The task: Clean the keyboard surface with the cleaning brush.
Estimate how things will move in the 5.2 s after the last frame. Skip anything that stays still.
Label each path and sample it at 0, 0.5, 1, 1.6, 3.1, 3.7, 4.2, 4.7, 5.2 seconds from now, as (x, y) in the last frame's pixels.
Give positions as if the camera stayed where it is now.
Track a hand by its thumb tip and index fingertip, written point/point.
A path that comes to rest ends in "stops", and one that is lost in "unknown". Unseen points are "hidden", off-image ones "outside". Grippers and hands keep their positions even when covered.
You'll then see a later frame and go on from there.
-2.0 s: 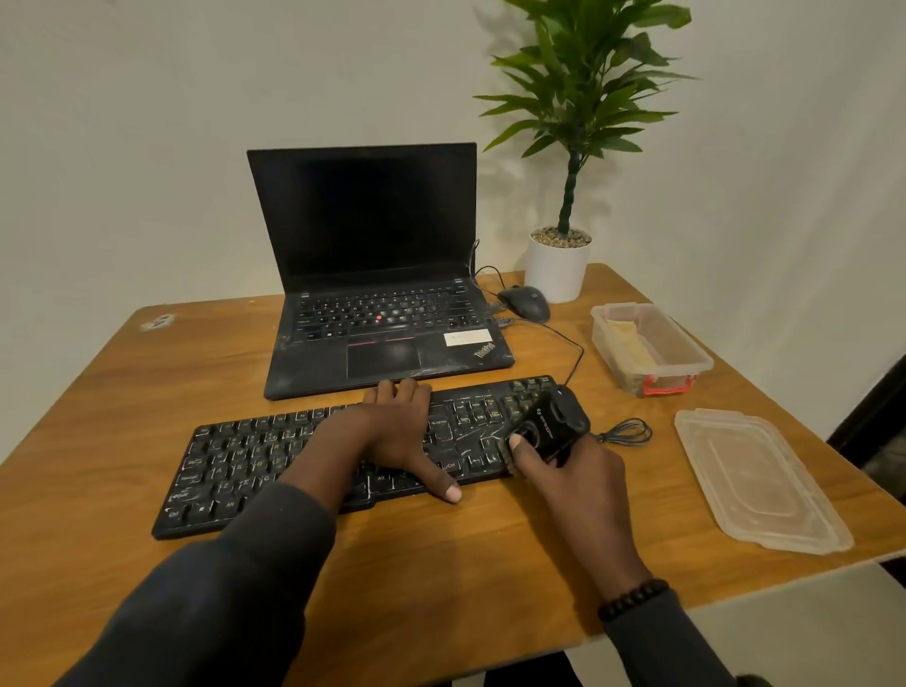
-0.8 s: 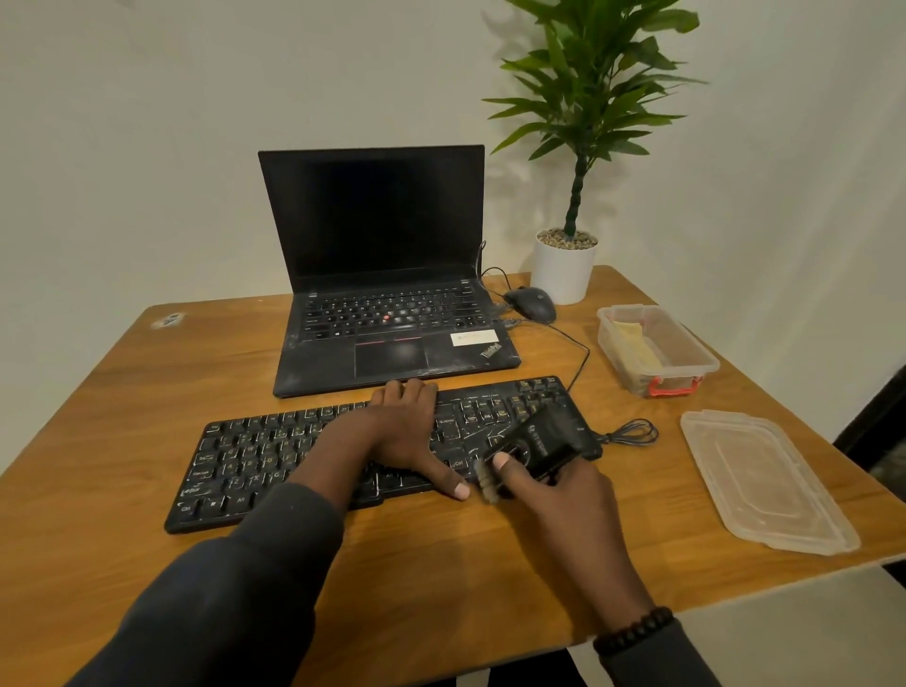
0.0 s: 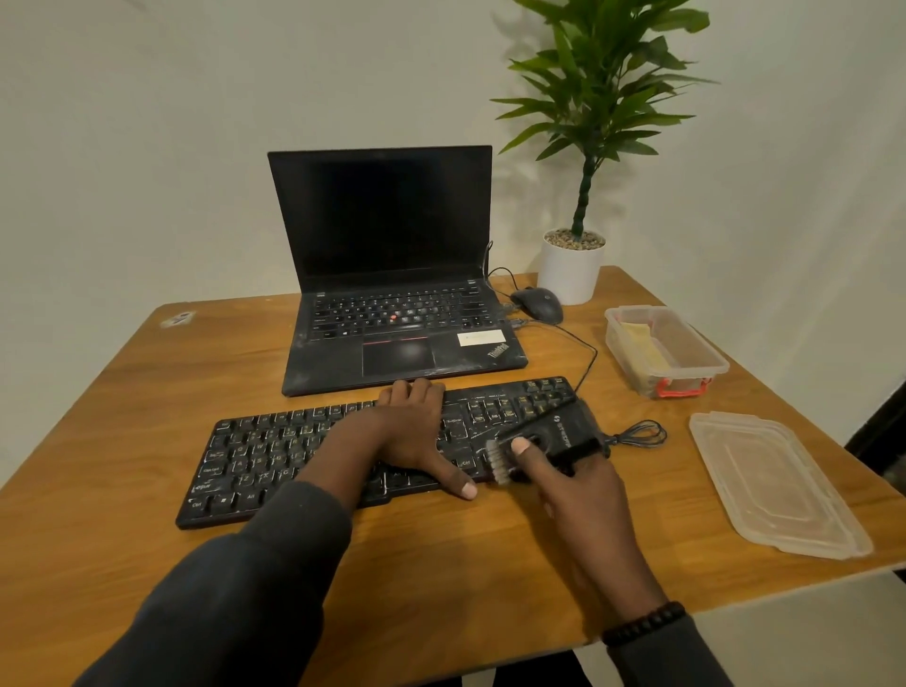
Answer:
black cleaning brush: (546, 442) (537, 442) (521, 442) (523, 405) (523, 404) (531, 402) (495, 409) (488, 399) (502, 397)
right hand: (520, 440)/(529, 450) (506, 446)/(516, 462) (494, 441)/(504, 448) (491, 417)/(507, 426) (497, 411)/(509, 419) (505, 410)/(519, 416) (471, 425)/(489, 421) (469, 414)/(489, 407) (482, 412)/(501, 403)

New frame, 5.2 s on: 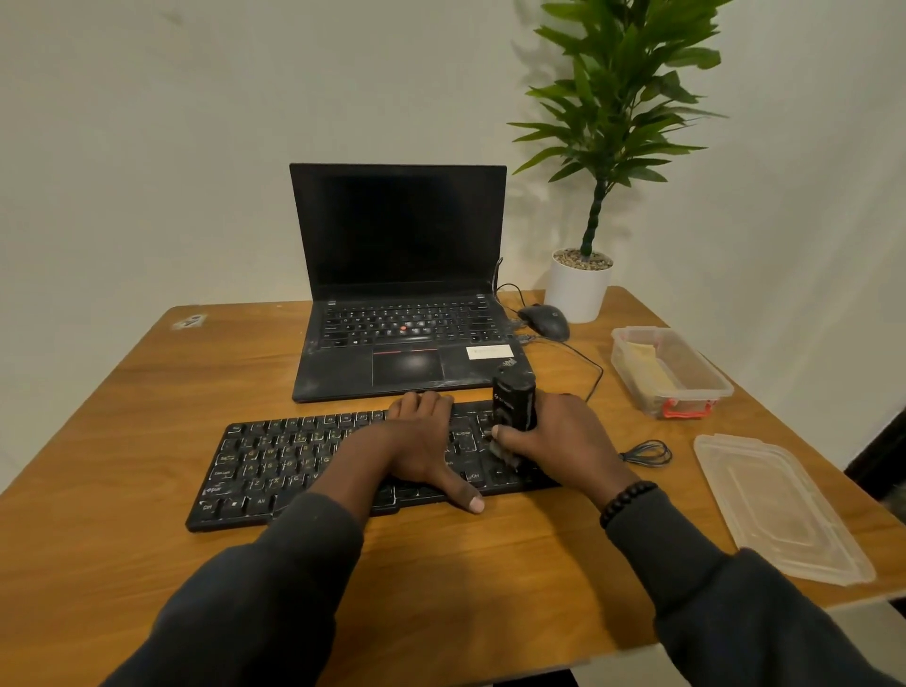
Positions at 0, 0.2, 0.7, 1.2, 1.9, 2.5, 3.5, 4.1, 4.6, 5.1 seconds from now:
black cleaning brush: (512, 411) (504, 407) (502, 407) (567, 407) (577, 412) (551, 395) (537, 399) (527, 395) (506, 382) (524, 370)
right hand: (492, 425)/(511, 417) (480, 426)/(497, 415) (481, 429)/(495, 418) (544, 415)/(545, 413) (549, 432)/(564, 425) (525, 404)/(538, 406) (512, 406)/(528, 411) (506, 398)/(523, 405) (483, 391)/(500, 391) (501, 381)/(519, 381)

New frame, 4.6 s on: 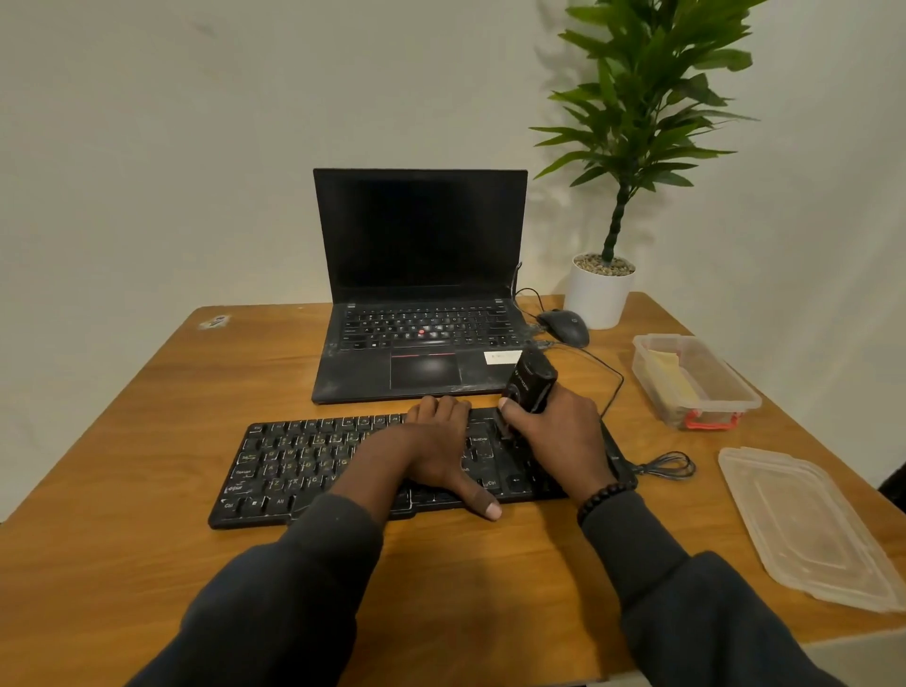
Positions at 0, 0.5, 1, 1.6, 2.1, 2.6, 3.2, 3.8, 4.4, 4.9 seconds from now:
black cleaning brush: (525, 390) (543, 377) (524, 403) (560, 395) (521, 403) (516, 389) (545, 376) (509, 382) (527, 381) (500, 394)
right hand: (502, 398)/(519, 398) (520, 388)/(538, 389) (502, 412)/(515, 409) (536, 405)/(551, 405) (500, 413)/(520, 412) (495, 399)/(513, 396) (521, 391)/(540, 380) (492, 396)/(511, 382) (507, 399)/(524, 381) (477, 410)/(497, 404)

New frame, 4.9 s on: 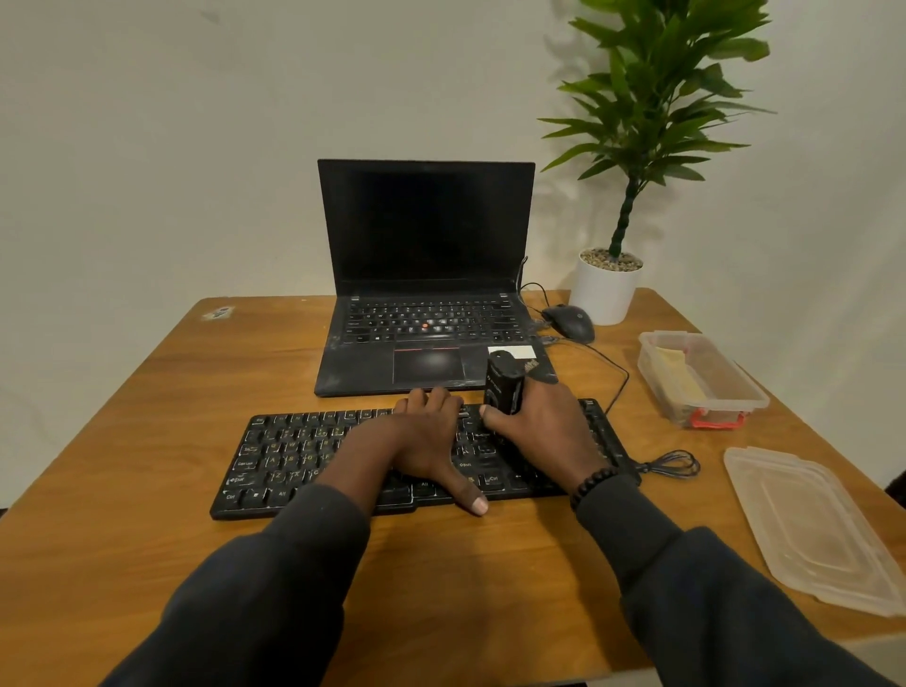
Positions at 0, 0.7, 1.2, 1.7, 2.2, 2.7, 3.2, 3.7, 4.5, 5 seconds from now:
black cleaning brush: (503, 390) (571, 425) (570, 464) (544, 499) (528, 385) (523, 365) (514, 378) (535, 375) (558, 437) (590, 473)
left hand: (479, 510)/(466, 401) (481, 510)/(468, 397) (480, 508)/(468, 395) (484, 511)/(465, 394) (482, 512)/(462, 391) (485, 508)/(456, 380) (486, 510)/(454, 377) (484, 509)/(460, 385) (487, 509)/(458, 388) (488, 506)/(452, 380)
right hand: (479, 405)/(499, 399) (534, 431)/(547, 430) (533, 474)/(551, 493) (515, 501)/(533, 522) (502, 394)/(516, 389) (501, 379)/(521, 375) (490, 389)/(512, 385) (510, 389)/(530, 383) (530, 445)/(548, 449) (554, 469)/(563, 487)

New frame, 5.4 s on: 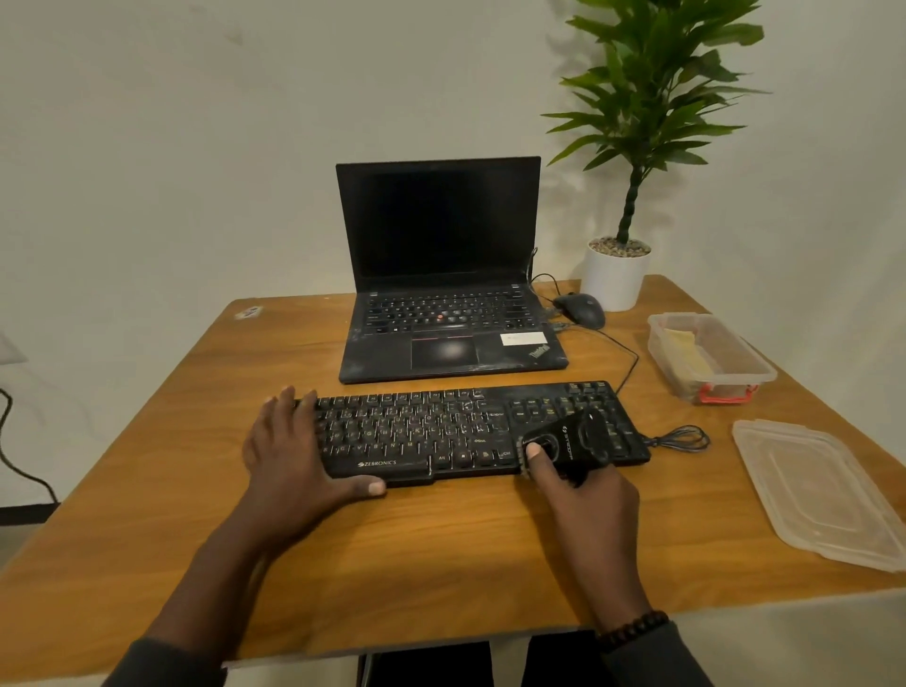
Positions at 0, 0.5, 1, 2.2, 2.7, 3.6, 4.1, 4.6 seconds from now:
black cleaning brush: (565, 443) (537, 447) (564, 433) (573, 435) (541, 437) (519, 457) (517, 456) (528, 436)
left hand: (387, 484)/(311, 388) (354, 482)/(265, 427) (371, 483)/(301, 445) (375, 484)/(287, 448) stops
right hand: (535, 447)/(542, 457) (508, 448)/(522, 472) (536, 438)/(548, 460) (544, 431)/(549, 451) (508, 441)/(520, 462) (489, 462)/(502, 480) (488, 454)/(496, 479) (498, 433)/(505, 460)

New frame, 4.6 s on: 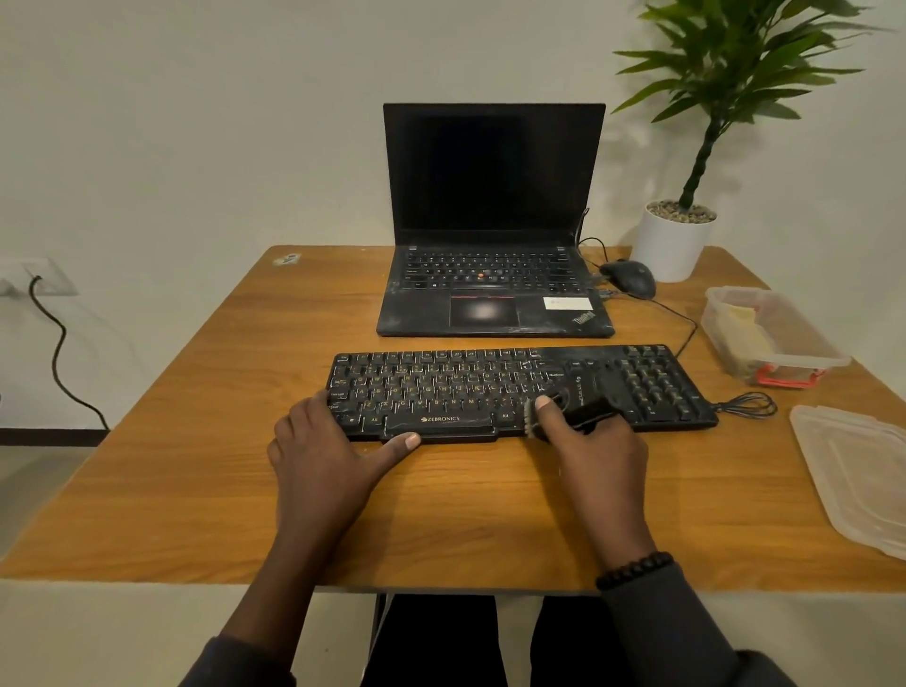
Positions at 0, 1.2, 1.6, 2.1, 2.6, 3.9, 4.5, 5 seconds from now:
black cleaning brush: (576, 401) (545, 397) (522, 406) (512, 413) (580, 396) (400, 416) (406, 412) (377, 407)
left hand: (414, 435)/(325, 390) (413, 432)/(324, 392) (405, 430)/(323, 388) (389, 426)/(324, 388) (389, 426)/(323, 388) (373, 437)/(332, 396) (363, 430)/(325, 395) (349, 434)/(322, 403)
right hand: (544, 396)/(548, 423) (512, 395)/(518, 420) (491, 405)/(497, 427) (480, 417)/(487, 436) (559, 380)/(537, 401) (371, 427)/(381, 443) (373, 422)/(382, 431) (349, 420)/(365, 430)

